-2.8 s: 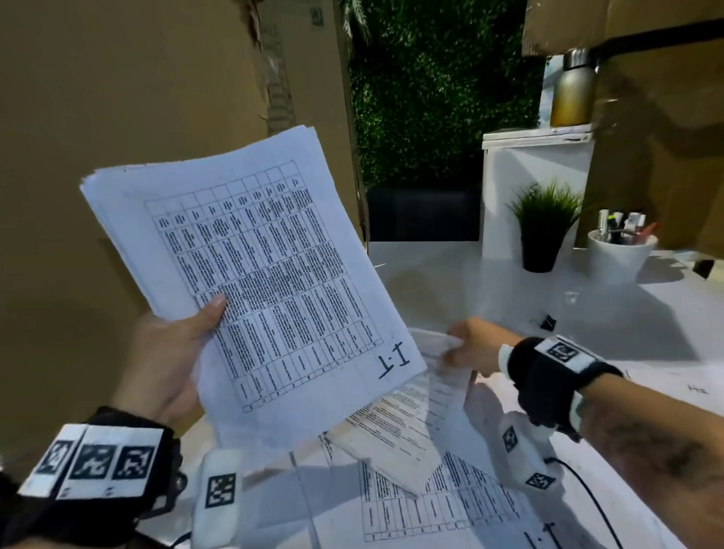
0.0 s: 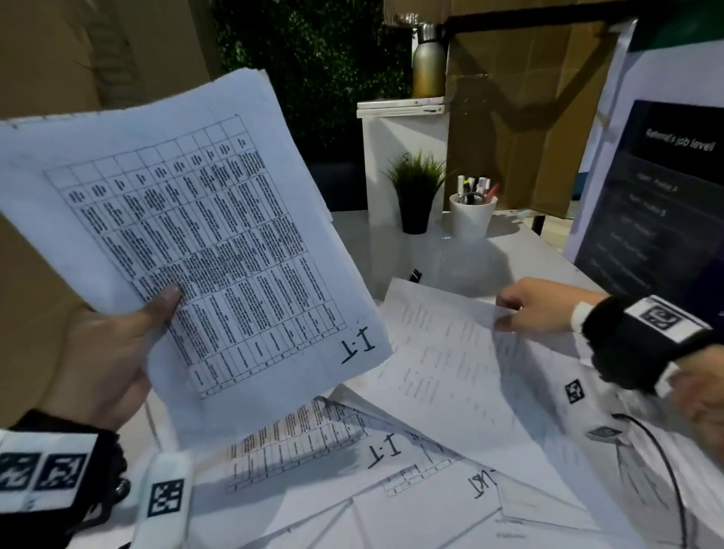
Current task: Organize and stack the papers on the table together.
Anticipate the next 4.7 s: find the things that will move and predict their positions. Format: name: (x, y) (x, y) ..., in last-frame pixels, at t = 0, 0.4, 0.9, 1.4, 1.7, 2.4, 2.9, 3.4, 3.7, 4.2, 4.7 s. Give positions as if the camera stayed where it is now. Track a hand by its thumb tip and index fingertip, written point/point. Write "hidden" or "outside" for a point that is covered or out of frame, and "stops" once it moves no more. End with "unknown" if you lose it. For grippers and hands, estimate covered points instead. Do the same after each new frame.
stack of papers with table marked I.T: (204, 266) (184, 241) (308, 247) (288, 279) (283, 302) (200, 276) (153, 280) (274, 291) (235, 219) (254, 293) (127, 268)
sheets with faint handwriting: (475, 391) (447, 384) (436, 176) hidden hidden hidden hidden hidden hidden hidden hidden
printed table sheet marked I.T: (300, 447) (300, 447) (300, 447) (300, 447) (300, 447) (300, 447) (283, 429) hidden hidden hidden hidden
densely printed sheets: hidden hidden hidden hidden hidden hidden hidden hidden (329, 384) (329, 384) (373, 380)
left hand: (160, 278)/(173, 278) (147, 263)/(164, 256) (260, 279)/(273, 266) (239, 299)/(219, 262) (229, 326)/(221, 318) (150, 288)/(127, 277) (97, 301)/(108, 272) (216, 302)/(234, 287) (197, 263)/(156, 231) (205, 301)/(205, 315) (56, 287)/(72, 294)
right hand: (491, 328)/(502, 327) (476, 329)/(465, 301) (449, 222)/(430, 214) (361, 274)/(361, 243) (334, 298)/(343, 273) (336, 204)/(311, 252) (335, 382)/(337, 342) (369, 238)/(344, 251) (327, 257)/(330, 231) (351, 218)/(331, 266) (357, 366)/(351, 311)

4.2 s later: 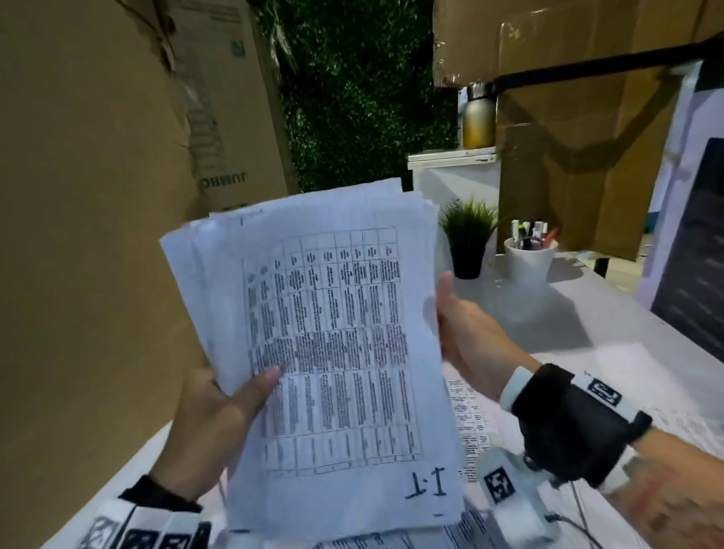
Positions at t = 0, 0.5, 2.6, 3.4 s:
stack of papers with table marked I.T: (330, 353) (215, 326) (167, 341) (307, 320)
densely printed sheets: (469, 424) (441, 443) (320, 473) (428, 183)
left hand: (285, 360)/(282, 373) (165, 350)/(166, 348) (130, 370)/(127, 359) (274, 355)/(249, 332)
right hand: (427, 281)/(400, 324) (423, 427)/(411, 363) (354, 432)/(356, 410) (392, 335)/(387, 309)

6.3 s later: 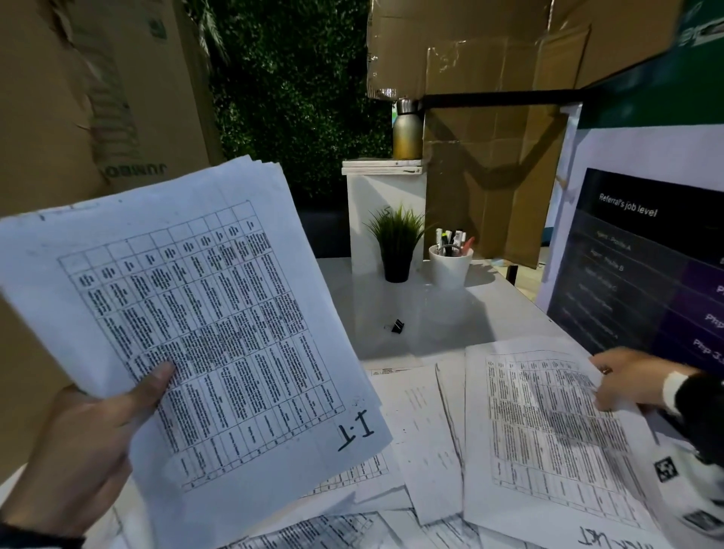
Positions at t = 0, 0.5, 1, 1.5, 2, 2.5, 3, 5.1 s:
stack of papers with table marked I.T: (209, 340) (220, 342) (250, 348) (365, 360) (390, 334) (387, 335) (361, 362) (78, 297)
printed table sheets marked Task List: (554, 436) (536, 457) (541, 391) (503, 328) (489, 245) hidden hidden hidden
sheets with faint handwritten lists: (419, 436) (419, 436) (419, 436) (419, 436) (419, 436) (419, 436) (419, 436) (283, 447)
left hand: (148, 370)/(150, 358) (163, 368)/(180, 340) (205, 366)/(207, 338) (326, 378)/(321, 356) (336, 341)/(329, 313) (325, 351)/(318, 309) (291, 291)/(286, 263) (33, 340)/(52, 316)
right hand: (603, 409)/(597, 398) (547, 423)/(579, 386) (563, 329)/(554, 322) (502, 293)/(487, 283) (465, 291)/(458, 269) (460, 310)/(453, 272) (410, 305)/(411, 264) (303, 359)/(304, 358)

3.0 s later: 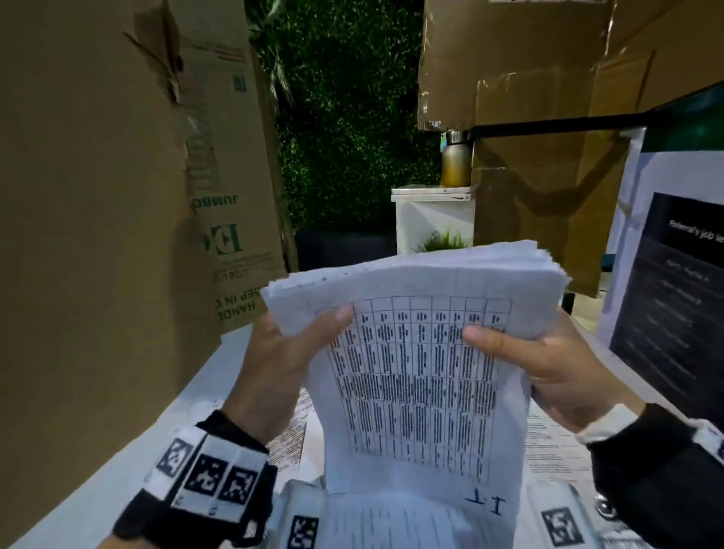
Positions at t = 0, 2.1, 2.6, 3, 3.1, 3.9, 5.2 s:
stack of papers with table marked I.T: (416, 385) (175, 311) (182, 313) (184, 324) (178, 324) (159, 289) (227, 310)
sheets with faint handwritten lists: (396, 524) (326, 458) (315, 458) (307, 458) (305, 459) (304, 443) (462, 425)
left hand: (355, 317)/(352, 291) (142, 346)/(155, 326) (137, 346)/(147, 326) (139, 354)/(148, 332) (135, 354)/(146, 333) (136, 335)/(164, 329) (194, 345)/(209, 331)
right hand: (464, 335)/(465, 296) (353, 378)/(354, 377) unknown

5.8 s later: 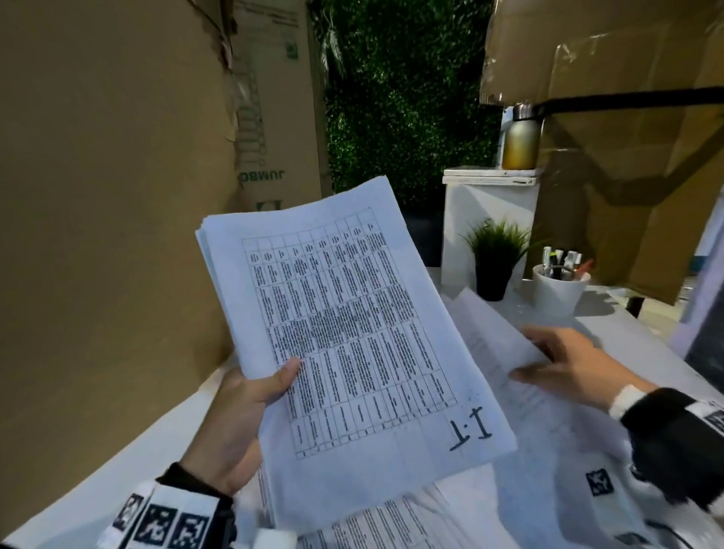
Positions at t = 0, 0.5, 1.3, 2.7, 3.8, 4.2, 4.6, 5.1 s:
stack of papers with table marked I.T: (342, 334) (460, 336) (491, 326) (492, 384) (444, 382) (407, 383) (266, 267) (215, 264)
sheets with faint handwritten lists: (532, 413) (621, 288) hidden hidden hidden hidden hidden hidden
sheet with dense printed table: (379, 526) (379, 526) (379, 526) (379, 526) (379, 526) (379, 526) (379, 526) (332, 507)
left hand: (295, 364)/(303, 339) (394, 359)/(387, 336) (416, 351)/(409, 326) (346, 322)/(376, 323) (394, 369)/(368, 342) (355, 396)/(340, 364) (218, 294)/(218, 301) (176, 297)/(177, 287)
right hand: (508, 373)/(499, 352) (598, 328)/(558, 336) (576, 372)/(576, 343) (598, 338)/(572, 299) (483, 377)/(495, 339) (441, 408)/(443, 374) (390, 451)/(378, 390) (333, 470)/(353, 395)

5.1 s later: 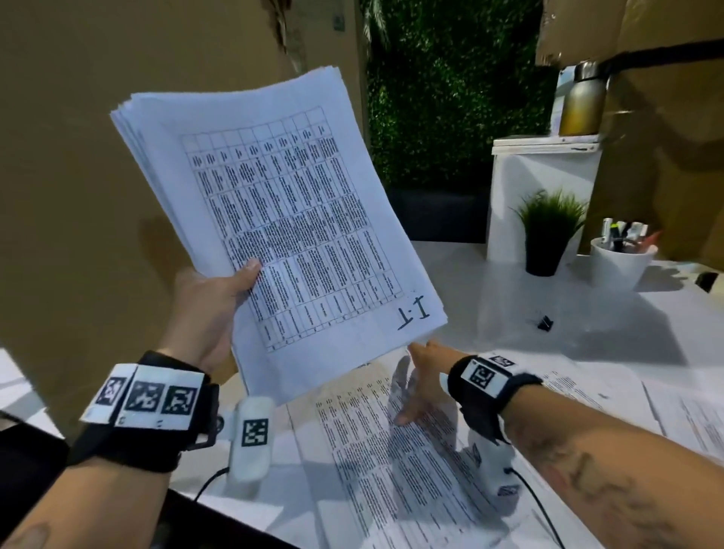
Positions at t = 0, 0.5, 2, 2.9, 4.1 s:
stack of papers with table marked I.T: (288, 232) (296, 239) (341, 370) (386, 279) (356, 277)
sheet with dense printed table: (396, 458) (410, 387) hidden hidden hidden
sheet with printed text columns: (577, 396) (577, 396) (577, 396) (577, 396) (615, 459)
left hand: (256, 262)/(257, 252) (264, 273)/(273, 267) (322, 350)/(297, 349) (346, 301)/(316, 261) (315, 298)/(317, 284)
right hand: (395, 426)/(407, 362) (455, 310)/(448, 304) (374, 362)/(381, 357) (438, 281)/(447, 266) (585, 422)/(618, 370)

